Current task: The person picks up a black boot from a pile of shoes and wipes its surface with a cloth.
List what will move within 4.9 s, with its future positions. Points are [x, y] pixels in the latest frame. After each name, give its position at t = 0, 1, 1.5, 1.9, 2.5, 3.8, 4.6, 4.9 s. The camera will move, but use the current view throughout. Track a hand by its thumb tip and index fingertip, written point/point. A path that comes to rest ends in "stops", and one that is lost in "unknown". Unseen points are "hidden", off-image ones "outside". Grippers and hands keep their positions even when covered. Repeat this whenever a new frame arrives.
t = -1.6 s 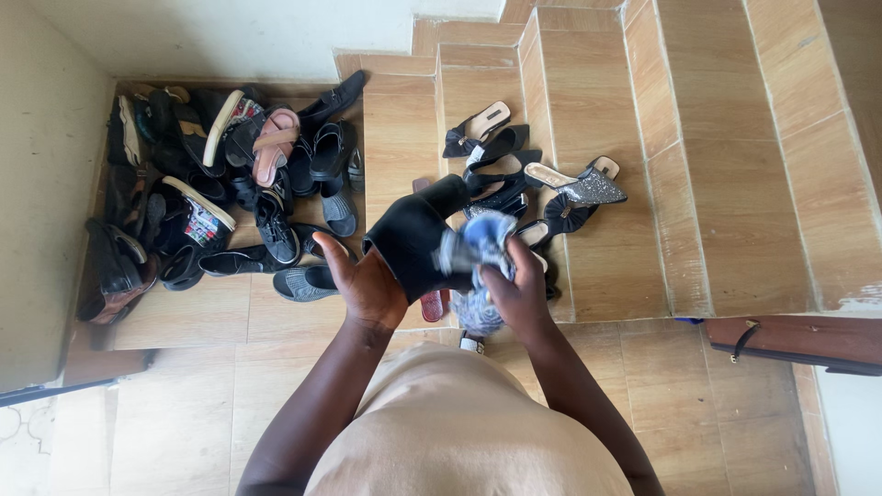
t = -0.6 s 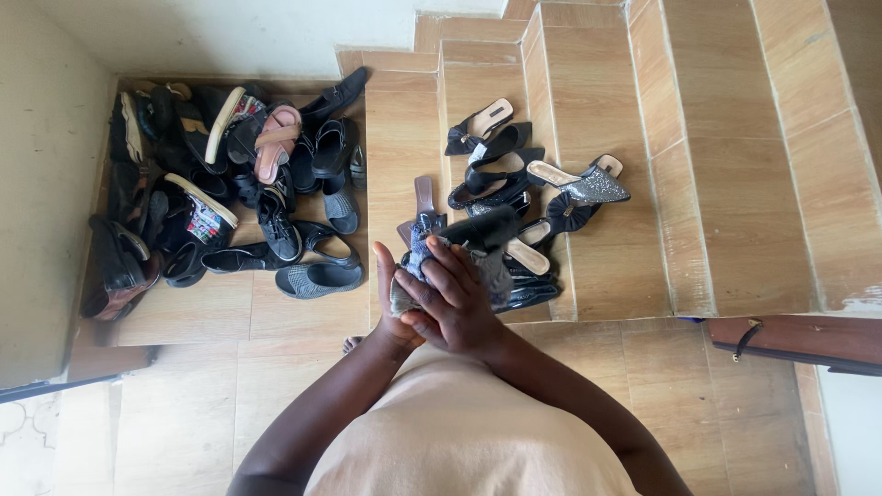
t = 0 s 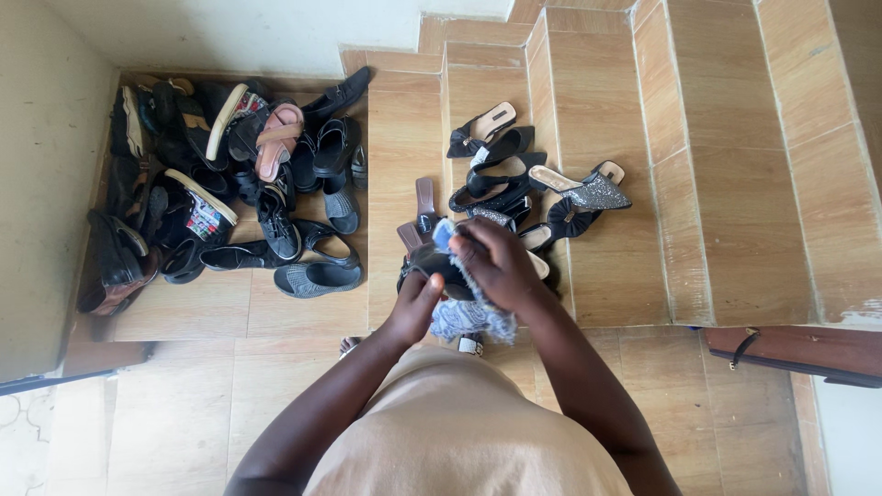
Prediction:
black leather ankle boot: [438, 267] [422, 271] [424, 243] [460, 271] [420, 287] [441, 261] [460, 259] [467, 279]
blue and white patterned cloth: [463, 292] [465, 270] [445, 278] [495, 248] [466, 277] [489, 241] [549, 259] [572, 220]
left hand: [428, 277]/[441, 269] [403, 230]/[424, 238] [376, 226]/[429, 229] [421, 258]/[459, 259] [428, 265]/[404, 272] [400, 276]/[396, 283] [365, 233]/[393, 241] [407, 257]/[439, 260]
right hand: [450, 240]/[454, 241] [442, 291]/[455, 253] [450, 318]/[412, 287] [494, 237]/[499, 207] [474, 256]/[491, 237] [473, 257]/[486, 244] [561, 223]/[585, 211] [571, 217]/[587, 198]

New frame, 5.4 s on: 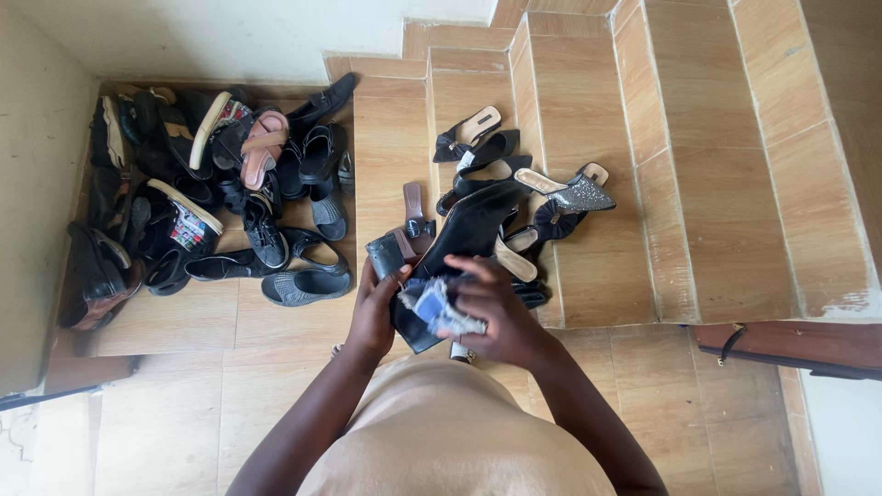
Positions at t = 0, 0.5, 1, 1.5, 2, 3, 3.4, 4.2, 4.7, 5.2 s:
black leather ankle boot: [449, 258] [455, 236] [469, 243] [458, 264] [444, 244] [441, 275] [440, 315] [446, 232] [429, 246] [423, 249]
blue and white patterned cloth: [441, 304] [442, 283] [427, 313] [524, 248] [431, 323] [460, 285] [480, 241] [478, 312] [489, 262] [446, 291]
left hand: [402, 269]/[400, 248] [430, 291]/[410, 244] [423, 292]/[427, 254] [390, 307]/[410, 255] [384, 295]/[402, 248] [386, 306]/[406, 268] [380, 283]/[409, 282] [393, 270]/[415, 261] [445, 325]/[439, 279] [414, 291]/[448, 268]
right hand: [443, 334]/[456, 308] [454, 301]/[449, 276] [427, 340]/[409, 310] [503, 245]/[529, 212] [441, 340]/[423, 321] [452, 282]/[468, 249] [471, 255]/[472, 212] [479, 286]/[483, 274] [492, 265]/[481, 253] [439, 319]/[447, 287]

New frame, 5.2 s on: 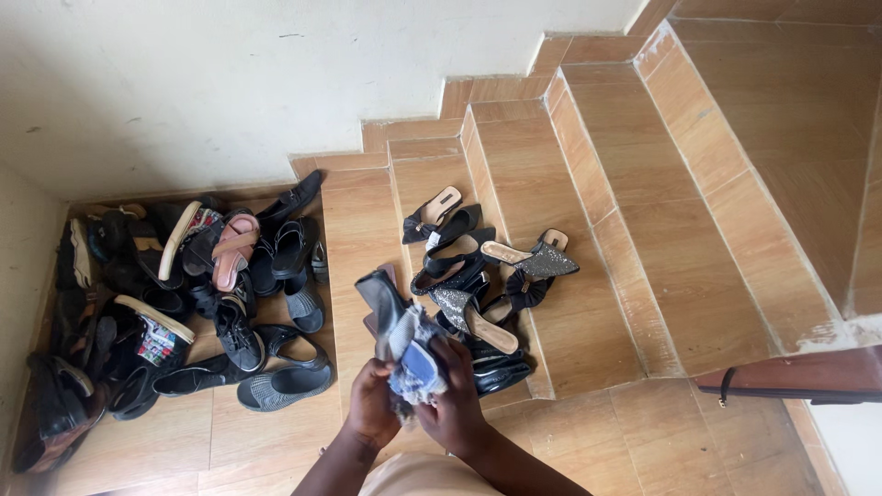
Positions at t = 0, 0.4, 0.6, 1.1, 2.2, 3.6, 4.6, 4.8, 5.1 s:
black leather ankle boot: [391, 325] [425, 314] [436, 311] [453, 322] outside outside outside outside outside
blue and white patterned cloth: [418, 364] [473, 367] [494, 324] [537, 388] stops
left hand: [387, 369]/[419, 339] [431, 327]/[458, 318] [445, 321]/[469, 308] [535, 380]/[498, 322] [539, 445]/[551, 467] outside outside outside outside
right hand: [416, 393]/[418, 360] [494, 375]/[492, 342] [509, 328]/[517, 296] [524, 322]/[519, 316] outside outside outside outside outside

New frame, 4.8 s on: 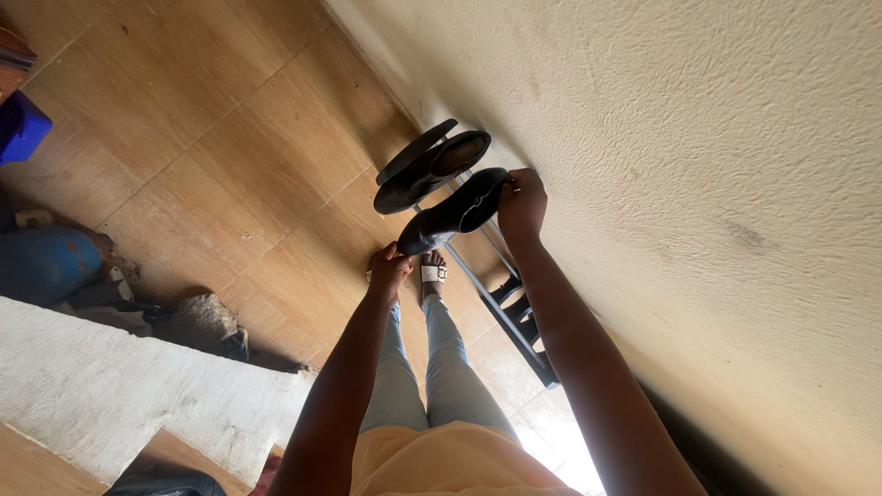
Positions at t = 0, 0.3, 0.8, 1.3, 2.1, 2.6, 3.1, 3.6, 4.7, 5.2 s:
black leather ankle boot: [456, 211] [464, 208] [453, 214] [456, 206] [366, 202] [366, 202] [366, 202] [366, 202] hidden hidden
left hand: [410, 263]/[409, 247] [423, 255]/[420, 245] [408, 260]/[401, 257] [417, 252]/[403, 236] [393, 256]/[380, 235] [340, 344]/[331, 318] outside outside unknown
right hand: [509, 185]/[511, 176] [514, 177]/[514, 168] [501, 188]/[501, 175] [503, 181]/[501, 169] [485, 231]/[483, 227] [374, 340]/[367, 336] [35, 495]/[32, 484] outside outside outside

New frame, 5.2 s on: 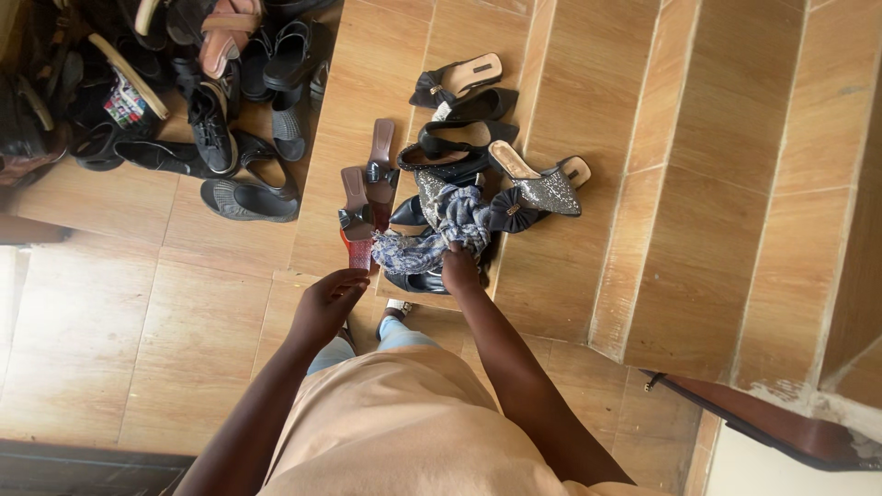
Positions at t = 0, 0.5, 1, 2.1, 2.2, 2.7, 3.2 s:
blue and white patterned cloth: [441, 231] [369, 264] [358, 272] [460, 265] [458, 266] [445, 264] [497, 302]
silver glitter mule: [436, 198] [436, 198] [436, 198] [436, 198] [436, 198] [438, 204] [484, 242]
left hand: [362, 287]/[363, 275] [369, 285]/[356, 256] [333, 274]/[345, 265] [361, 272]/[356, 270] [361, 272]/[356, 270] [364, 269]/[359, 267] [422, 273]/[414, 270]
right hand: [446, 256]/[445, 257] [353, 315]/[348, 298] [385, 302]/[398, 251] [466, 268]/[475, 241] [468, 264]/[476, 235] [450, 269]/[463, 239] [513, 316]/[522, 289]

